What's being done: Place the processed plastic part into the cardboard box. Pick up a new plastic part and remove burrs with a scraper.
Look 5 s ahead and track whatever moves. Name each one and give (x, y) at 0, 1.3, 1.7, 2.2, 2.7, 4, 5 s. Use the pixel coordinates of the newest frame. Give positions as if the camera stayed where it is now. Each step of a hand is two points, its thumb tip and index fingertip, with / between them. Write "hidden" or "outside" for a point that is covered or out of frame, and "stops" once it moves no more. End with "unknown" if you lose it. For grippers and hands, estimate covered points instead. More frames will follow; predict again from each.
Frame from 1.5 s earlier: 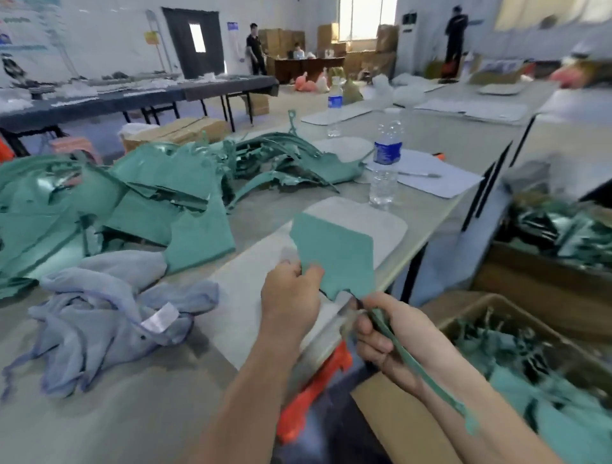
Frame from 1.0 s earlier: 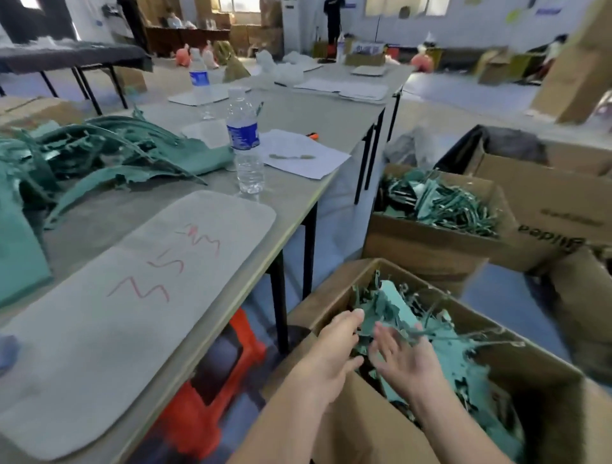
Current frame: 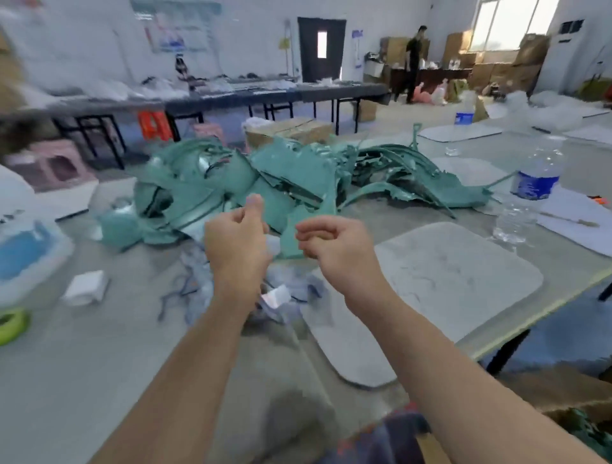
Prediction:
green plastic part with curved arm: hidden hidden (121, 234) (131, 220) (187, 249) (182, 251) (195, 245)
blue-grey cloth: (263, 292) (263, 292) (246, 290) (316, 197) (321, 214) stops
yellow-handled scraper: hidden hidden hidden (249, 239) (253, 240) (202, 258) (245, 225)
left hand: (250, 199)/(263, 236) (170, 282)/(131, 227) (135, 310)/(127, 270) (116, 266)/(122, 288) (140, 280)/(142, 296) (162, 273)/(160, 275) (155, 285)/(161, 275)
right hand: (309, 248)/(293, 232) (132, 242)/(139, 279) (199, 273)/(216, 240) (296, 159)/(296, 150) (266, 246)/(258, 243) (213, 263)/(212, 265) (249, 233)/(251, 238)

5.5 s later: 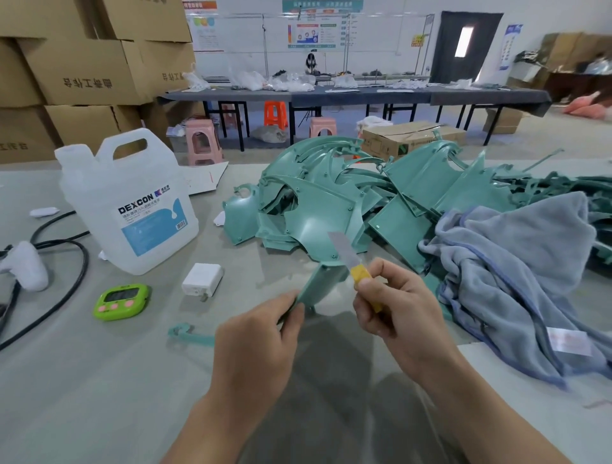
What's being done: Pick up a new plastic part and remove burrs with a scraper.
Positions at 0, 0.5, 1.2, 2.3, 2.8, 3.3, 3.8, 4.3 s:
green plastic part with curved arm: (321, 283) (320, 280) (272, 226) (257, 264) (305, 310) (306, 295) (307, 296) (300, 298)
yellow-handled scraper: (360, 273) (369, 265) (381, 266) (363, 273) (364, 284) (349, 266) (355, 273) (335, 282)
left hand: (299, 304)/(301, 296) (292, 302)/(296, 299) (236, 257)/(237, 277) (280, 306)/(273, 280) (306, 306)/(273, 252) (294, 307)/(302, 282) (292, 307)/(300, 288) (290, 306)/(296, 290)
right hand: (353, 286)/(370, 293) (364, 276)/(374, 289) (377, 277)/(384, 286) (359, 279)/(358, 289) (365, 285)/(366, 300) (346, 274)/(348, 287) (353, 279)/(354, 294) (339, 289)/(349, 307)

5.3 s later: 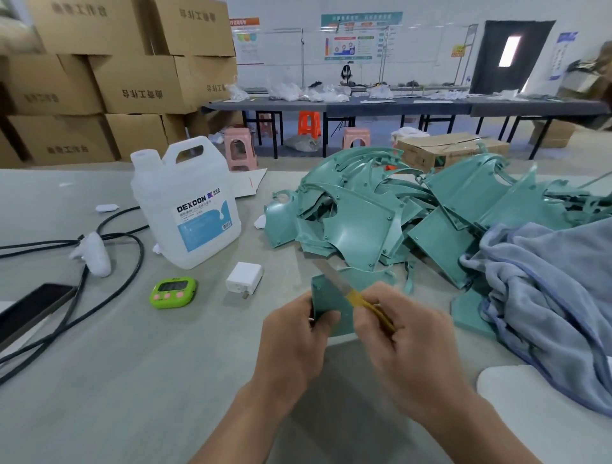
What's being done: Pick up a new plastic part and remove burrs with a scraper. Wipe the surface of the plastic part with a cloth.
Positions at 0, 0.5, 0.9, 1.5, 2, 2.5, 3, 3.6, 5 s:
green plastic part with curved arm: (339, 298) (344, 301) (335, 298) (335, 296) (335, 297) (326, 297) (313, 299) (308, 297) (318, 308)
blue-grey cloth: (553, 301) (553, 301) (553, 301) (553, 301) (553, 301) (553, 301) (553, 301) (553, 301) (462, 271)
yellow-handled scraper: (354, 298) (388, 284) (399, 283) (410, 295) (394, 306) (413, 301) (392, 309) (437, 288) (383, 321)
left hand: (333, 311)/(337, 311) (331, 312)/(335, 291) (323, 308)/(330, 285) (325, 306)/(334, 287) (322, 307)/(336, 286) (312, 305)/(324, 286) (298, 312)/(308, 293) (295, 310)/(303, 293) (285, 281)/(311, 286)
right hand: (361, 307)/(370, 321) (387, 289)/(392, 307) (395, 294)/(390, 303) (410, 300)/(404, 311) (395, 321)/(395, 325) (412, 303)/(420, 325) (395, 311)/(401, 330) (440, 289)/(450, 316) (452, 259)/(461, 259)

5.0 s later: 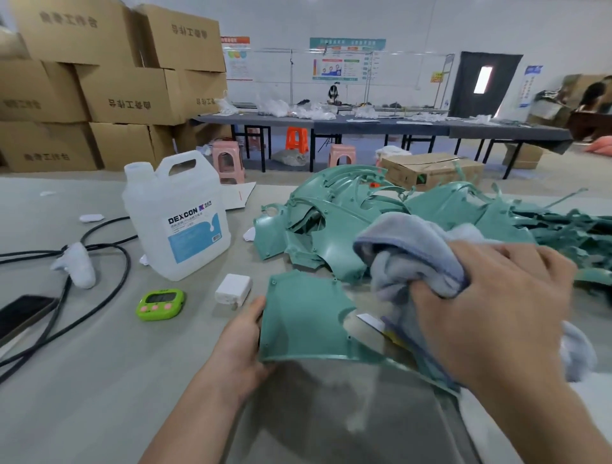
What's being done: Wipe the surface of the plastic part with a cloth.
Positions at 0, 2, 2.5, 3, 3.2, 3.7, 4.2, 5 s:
green plastic part with curved arm: (306, 319) hidden hidden (214, 316) (232, 311) (262, 321) (288, 317) (295, 282)
blue-grey cloth: (440, 282) (300, 352) (320, 343) (427, 317) (444, 324) (462, 318) stops
right hand: (430, 271)/(439, 271) (247, 332)/(239, 328) (265, 325)/(263, 325) (399, 285)/(386, 289) (378, 278)/(389, 235) (290, 358)/(296, 368) (302, 353)/(331, 367) (344, 335)/(331, 341)

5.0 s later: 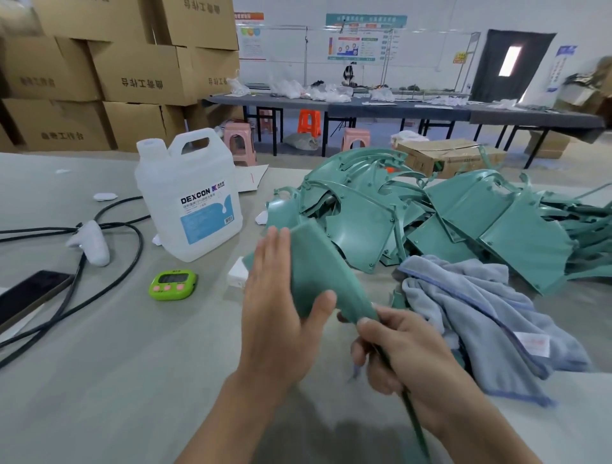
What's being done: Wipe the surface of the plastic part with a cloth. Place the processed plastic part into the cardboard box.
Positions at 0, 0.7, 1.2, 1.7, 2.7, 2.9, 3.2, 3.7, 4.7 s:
green plastic part with curved arm: (314, 268) (324, 326) (314, 339) outside hidden hidden hidden hidden hidden
green plastic part with curved arm: (361, 230) (361, 230) (361, 230) (361, 230) (361, 230) (361, 230) (361, 230) (361, 230) (390, 190)
left hand: (329, 293)/(286, 233) (304, 288)/(289, 294) (239, 277)/(256, 292) (441, 355)/(459, 337) unknown
right hand: (359, 325)/(346, 329) (368, 347)/(361, 376) (428, 415)/(402, 379) outside unknown

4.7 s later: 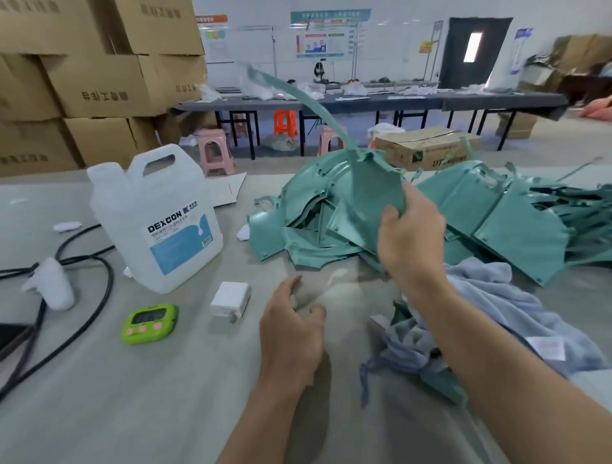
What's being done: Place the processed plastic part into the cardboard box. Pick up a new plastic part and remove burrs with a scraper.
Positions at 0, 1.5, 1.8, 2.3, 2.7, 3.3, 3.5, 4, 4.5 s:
green plastic part with curved arm: (375, 196) (290, 333) (275, 311) (285, 278) (335, 302) (333, 304) (331, 304) (312, 310) (309, 294)
green plastic part with curved arm: (440, 375) (459, 317) (457, 318) (457, 318) hidden hidden hidden hidden hidden
blue-grey cloth: (497, 325) (585, 334) (587, 338) stops
yellow-handled scraper: (379, 336) (379, 336) (423, 344) (474, 305) (405, 314) (404, 312) (420, 297) (451, 304) (460, 288)
left hand: (318, 302)/(302, 271) (260, 336)/(267, 281) (255, 305)/(258, 276) (272, 292)/(278, 286) (321, 322)/(338, 292) (325, 323)/(337, 292) (319, 321)/(337, 295) (307, 313)/(323, 289) (301, 310)/(298, 312)
right hand: (392, 212)/(379, 191) (467, 341)/(451, 304) (451, 341)/(431, 349) (478, 302)/(486, 327) (395, 324)/(405, 340) (397, 319)/(407, 336) (412, 301)/(423, 325) (448, 301)/(453, 330) (445, 302)/(447, 324)

